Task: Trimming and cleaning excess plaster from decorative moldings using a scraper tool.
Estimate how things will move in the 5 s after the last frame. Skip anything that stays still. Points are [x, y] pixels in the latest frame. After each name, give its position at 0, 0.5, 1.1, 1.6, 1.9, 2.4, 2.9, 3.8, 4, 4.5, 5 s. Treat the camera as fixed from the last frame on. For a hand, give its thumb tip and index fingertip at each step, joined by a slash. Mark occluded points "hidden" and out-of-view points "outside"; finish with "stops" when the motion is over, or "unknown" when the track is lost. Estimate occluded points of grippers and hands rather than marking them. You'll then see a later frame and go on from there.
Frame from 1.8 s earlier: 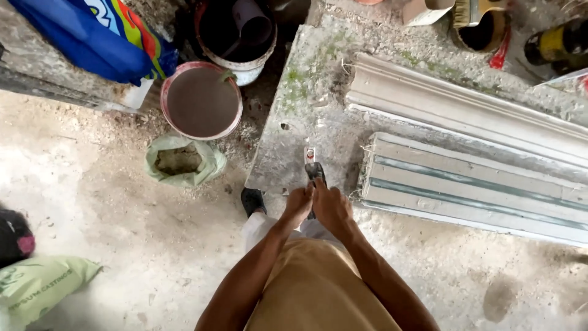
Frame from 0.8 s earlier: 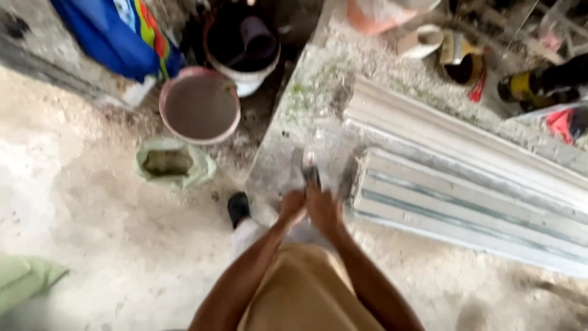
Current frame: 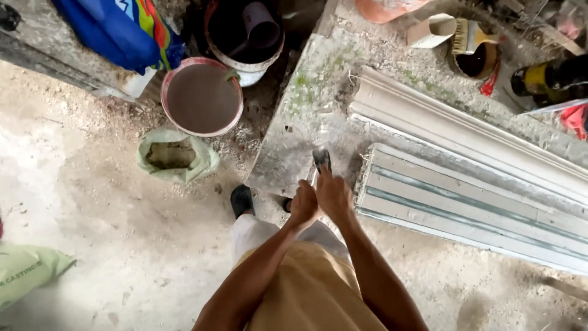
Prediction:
dark metal scraper: [322, 162] [324, 176] [330, 163] [324, 183] [322, 191] [332, 170] [325, 190] [337, 169] [333, 181] [331, 187] [331, 172]
left hand: [322, 196]/[307, 190] [316, 200]/[300, 187] [312, 199]/[301, 192] [313, 197]/[301, 194] [319, 200]/[308, 197] [315, 198]/[310, 195] [310, 189]/[306, 196] [315, 206]/[306, 196] [319, 194]/[310, 194] [314, 197]/[306, 178] [313, 199]/[305, 190]
right hand: [320, 176]/[321, 166] [325, 165]/[326, 156] [329, 174]/[330, 169] [321, 197]/[323, 187] [320, 208]/[322, 196] [328, 184]/[331, 175] [325, 206]/[326, 196] [335, 183]/[332, 186] [332, 192]/[328, 193] [327, 198]/[325, 199] [330, 182]/[329, 186]

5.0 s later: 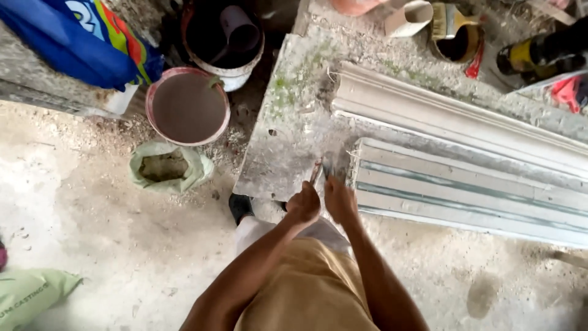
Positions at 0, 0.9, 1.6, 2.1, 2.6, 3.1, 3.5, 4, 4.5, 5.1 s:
dark metal scraper: [329, 171] [336, 180] [339, 172] [331, 190] [332, 178] [329, 185] [328, 182] [331, 172] [333, 169] [328, 185]
left hand: [312, 199]/[304, 190] [306, 205]/[301, 183] [304, 200]/[302, 184] [306, 209]/[305, 184] [312, 195]/[310, 186] [311, 202]/[302, 183] [313, 191]/[307, 181] [307, 198]/[301, 188] stops
right hand: [328, 182]/[328, 185] [332, 193]/[331, 192] [336, 187]/[337, 185] [331, 200]/[330, 194] [330, 192]/[329, 190] [330, 195]/[328, 199] [323, 193]/[324, 182] [326, 186]/[322, 189] [330, 183]/[324, 188] [325, 191]/[325, 185]

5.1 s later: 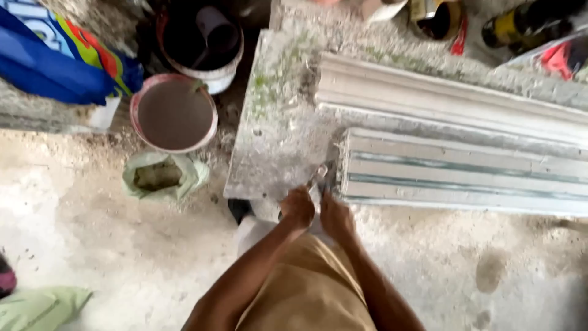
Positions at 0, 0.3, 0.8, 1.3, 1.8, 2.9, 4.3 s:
dark metal scraper: [326, 185] [320, 187] [325, 179] [324, 185] [327, 158] [314, 74] [306, 100]
narrow plaster-stained knife with black handle: [309, 187] [311, 186] [312, 189] [310, 183] [311, 182] [271, 131] [241, 119]
left hand: [307, 201]/[300, 194] [313, 204]/[302, 198] [316, 201]/[305, 202] [304, 193]/[303, 189] [306, 200]/[300, 189] [280, 139]/[270, 143] [250, 128]/[241, 135]
right hand: [324, 191]/[324, 185] [316, 204]/[316, 199] [326, 191]/[322, 196] [321, 202]/[322, 194] [327, 173]/[325, 171] [311, 87]/[311, 79] [300, 120]/[309, 99]

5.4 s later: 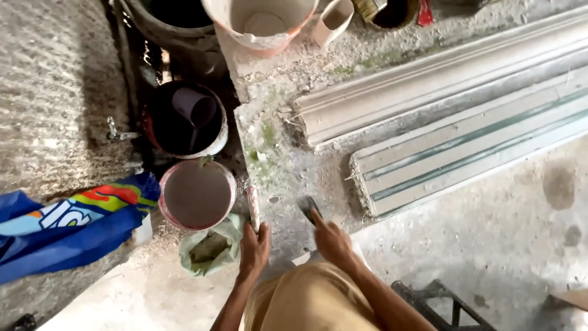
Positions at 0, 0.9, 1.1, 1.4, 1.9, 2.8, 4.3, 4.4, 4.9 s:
dark metal scraper: [310, 210] [312, 133] [308, 141] [360, 159] [431, 175] [405, 126] [389, 136] [409, 124] [391, 131]
narrow plaster-stained knife with black handle: [254, 217] [268, 153] [287, 132] [391, 76] [406, 56] [430, 23] stops
left hand: [267, 224]/[258, 229] [262, 162]/[261, 173] [281, 146]/[275, 147] [375, 89]/[368, 80] [446, 37]/[433, 29] [320, 153]/[305, 151] [314, 153]/[303, 147] stops
right hand: [317, 232]/[314, 207] [310, 147]/[313, 132] [314, 155]/[309, 141] [372, 172]/[363, 157] [439, 174]/[432, 164] [416, 129]/[419, 125] [400, 140]/[405, 138] [403, 135]/[405, 130] [374, 141]/[378, 138]

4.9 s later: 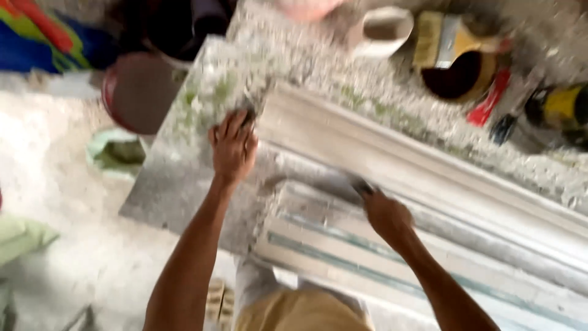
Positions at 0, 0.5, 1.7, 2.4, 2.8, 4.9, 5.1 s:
dark metal scraper: [362, 188] [319, 171] [329, 173] [270, 142] [356, 193] outside outside
left hand: [254, 136]/[251, 122] [253, 132]/[254, 118] [252, 138]/[256, 130] [249, 140]/[256, 128] [256, 141]/[265, 135] unknown
right hand: [337, 181]/[344, 182] [326, 183]/[332, 170] [321, 170]/[335, 173] [276, 151]/[290, 154] [359, 212]/[348, 192] outside outside

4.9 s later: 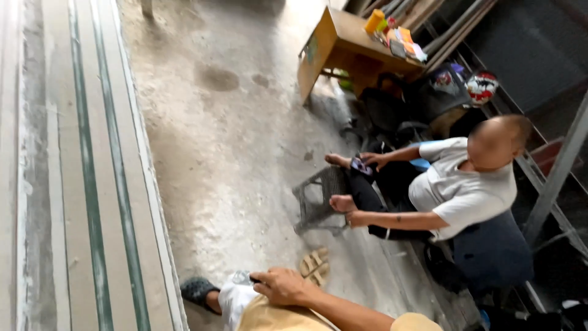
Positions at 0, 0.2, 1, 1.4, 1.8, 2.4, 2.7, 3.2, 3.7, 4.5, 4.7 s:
dark metal scraper: [248, 278] [249, 282] [270, 273] [250, 283] [244, 280] [245, 272] [229, 286] [236, 271] [235, 267] [220, 284] [222, 288]
right hand: [256, 288]/[252, 277] [258, 292]/[255, 280] [275, 279]/[269, 269] [259, 292]/[255, 278] [253, 288]/[249, 272] [254, 279]/[252, 266] [240, 291]/[236, 276] [246, 270]/[239, 261] [248, 265]/[237, 258] [234, 280]/[221, 273] [236, 285]/[224, 279]

